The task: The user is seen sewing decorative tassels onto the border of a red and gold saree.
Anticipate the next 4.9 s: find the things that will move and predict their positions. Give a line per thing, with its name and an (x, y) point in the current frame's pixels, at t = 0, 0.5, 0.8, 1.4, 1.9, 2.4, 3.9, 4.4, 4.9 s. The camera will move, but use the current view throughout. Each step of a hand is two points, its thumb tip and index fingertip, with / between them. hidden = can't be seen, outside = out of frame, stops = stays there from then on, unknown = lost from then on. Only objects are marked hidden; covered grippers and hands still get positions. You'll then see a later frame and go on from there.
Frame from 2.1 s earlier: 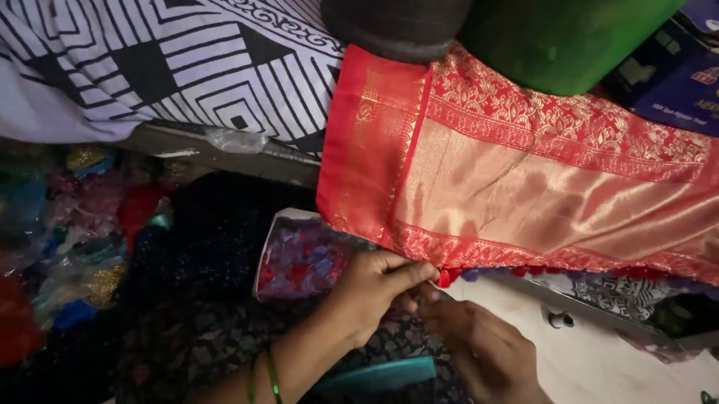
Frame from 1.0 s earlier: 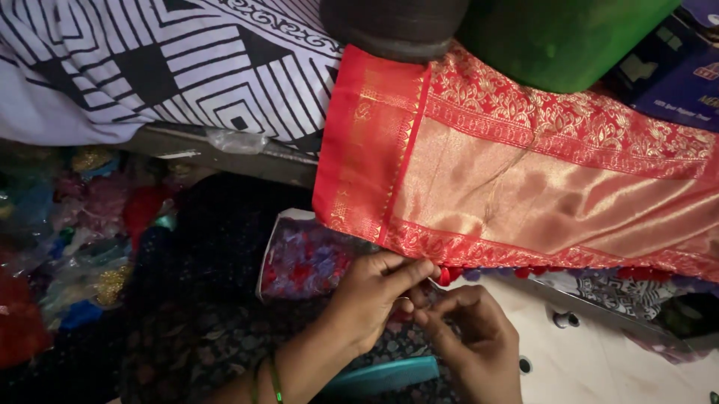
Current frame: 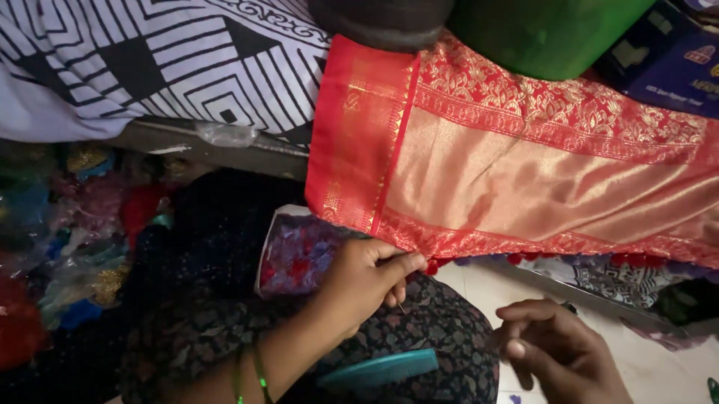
red and gold saree: (497, 172) (498, 180) (494, 178) (497, 180) (491, 179) (498, 177) (516, 191) (517, 186) (509, 187)
thin gold thread: (404, 309) (455, 283) (447, 272) (430, 268) (427, 281) (423, 276) hidden hidden hidden
left hand: (418, 259)/(423, 267) (423, 272)/(419, 280) (420, 276)/(420, 278) (411, 248)/(420, 255) (408, 247)/(418, 250) (412, 251)/(421, 253) (432, 284)/(432, 284) (402, 262)/(407, 255) (415, 272)/(416, 269)
right hand: (516, 348)/(512, 319) (493, 311)/(482, 288) (474, 278)/(464, 263) (461, 282)/(453, 280) (445, 296)/(440, 297) (433, 296)/(435, 285) (473, 264)/(461, 244) (405, 260)/(389, 239) (435, 276)/(435, 247)

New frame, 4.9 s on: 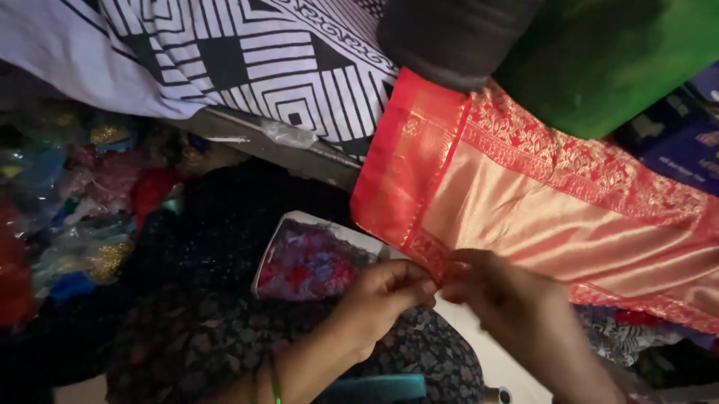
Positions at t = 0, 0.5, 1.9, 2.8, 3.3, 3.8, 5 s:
red and gold saree: (528, 221) (524, 220) (524, 226) (518, 217) stops
left hand: (430, 289)/(430, 286) (427, 291)/(425, 287) (420, 295)/(423, 292) (416, 282)/(415, 277) (420, 291)/(413, 283) (426, 290)/(414, 288) (429, 296)/(428, 293)
right hand: (453, 293)/(455, 266) (463, 333)/(454, 313) (455, 316)/(450, 297) (450, 281)/(447, 267) (433, 290)/(424, 289) (434, 288)/(427, 289) (451, 297)/(461, 276)

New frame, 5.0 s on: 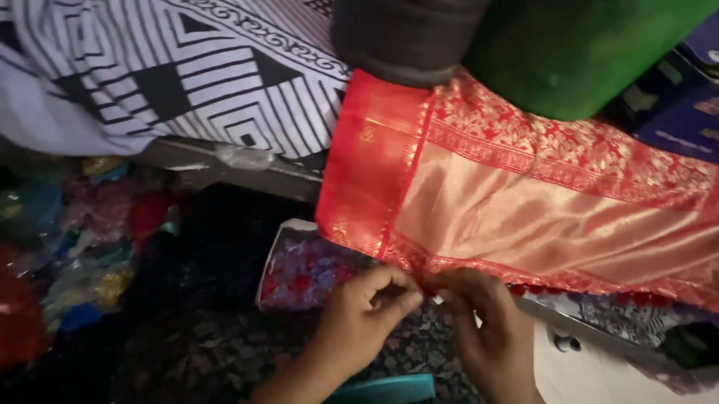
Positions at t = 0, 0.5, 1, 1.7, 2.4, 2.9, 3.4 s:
red thread bundle with needle: hidden hidden hidden (419, 307) (419, 307) (412, 314) (406, 320)
left hand: (417, 299)/(417, 295) (416, 300)/(415, 294) (407, 319)/(412, 311) (419, 294)/(426, 273) (405, 281)/(398, 282) (419, 298)/(423, 289) (406, 287)/(400, 286)
right hand: (441, 298)/(449, 275) (433, 295)/(433, 278) (444, 275)/(446, 269) (429, 307)/(434, 297) (450, 313)/(433, 294) (449, 305)/(448, 293) (428, 293)/(419, 273)

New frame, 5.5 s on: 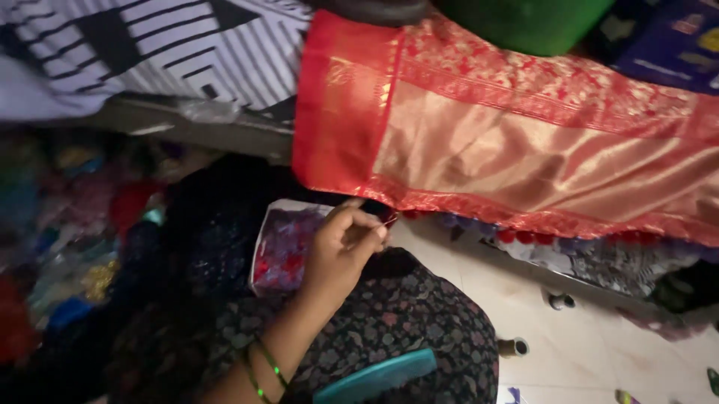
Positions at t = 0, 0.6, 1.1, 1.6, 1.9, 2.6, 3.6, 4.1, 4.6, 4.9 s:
red and gold saree: (481, 146) (481, 146) (463, 129) (472, 144) stops
black-handled scissors: hidden (455, 295) (491, 294) (459, 247) (465, 327) hidden (399, 390) stops
red thread bundle with needle: (389, 220) (373, 226) (368, 248) (364, 266) (345, 290) (298, 345) (463, 321) stops
left hand: (381, 231)/(377, 229) (368, 233)/(365, 232) (384, 206)/(387, 204) (377, 232)/(378, 233) (345, 286)/(347, 292) (279, 367)/(289, 371) (395, 242)/(402, 240) unknown

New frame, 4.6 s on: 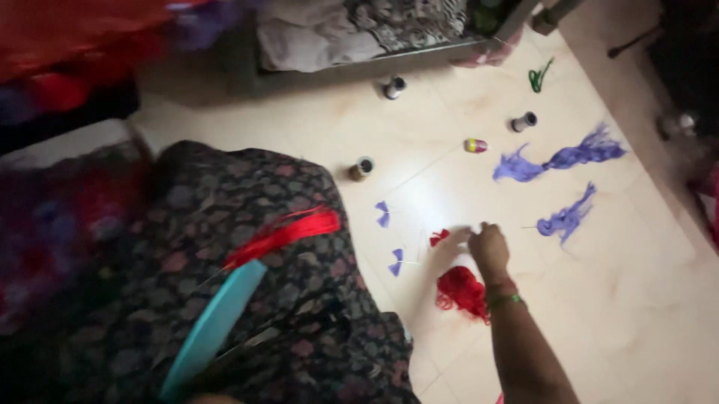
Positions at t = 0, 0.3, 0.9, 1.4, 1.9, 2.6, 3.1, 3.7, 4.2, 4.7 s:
teal comb: (211, 328) (211, 328) (211, 328) (211, 328) (211, 328) (197, 371) (278, 255) (288, 219) (335, 201) (354, 201)
red thread bundle with needle: (283, 236) (283, 236) (283, 236) (283, 236) outside outside outside stops
purple thread bundle with needle: (567, 215) (558, 221) outside hidden hidden outside (189, 336) (160, 347) (166, 342) (141, 349)
left hand: outside/(172, 392) (167, 402)/(179, 371) outside outside unknown
right hand: (470, 235)/(479, 230) (501, 241)/(503, 243) (353, 382)/(344, 380) (217, 306)/(203, 295) outside (216, 388)/(187, 365) (331, 276)/(335, 262) (332, 263)/(327, 255) (349, 247)/(350, 233) (368, 243)/(369, 221)

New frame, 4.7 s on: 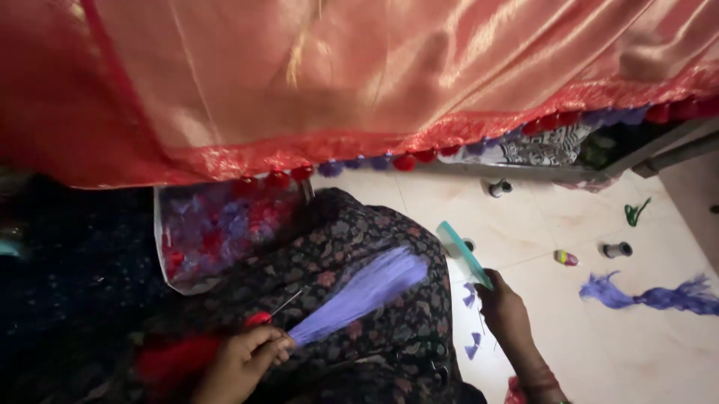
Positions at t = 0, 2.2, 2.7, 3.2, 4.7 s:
red and gold saree: (371, 79) (371, 79) (361, 31) (356, 42) (316, 26)
teal comb: (466, 256) hidden hidden hidden outside
purple thread bundle with needle: (359, 294) hidden hidden hidden (229, 229)
left hand: (280, 343)/(290, 343) outside (256, 182)/(259, 156) (268, 223)/(275, 216) (209, 190)/(245, 187)

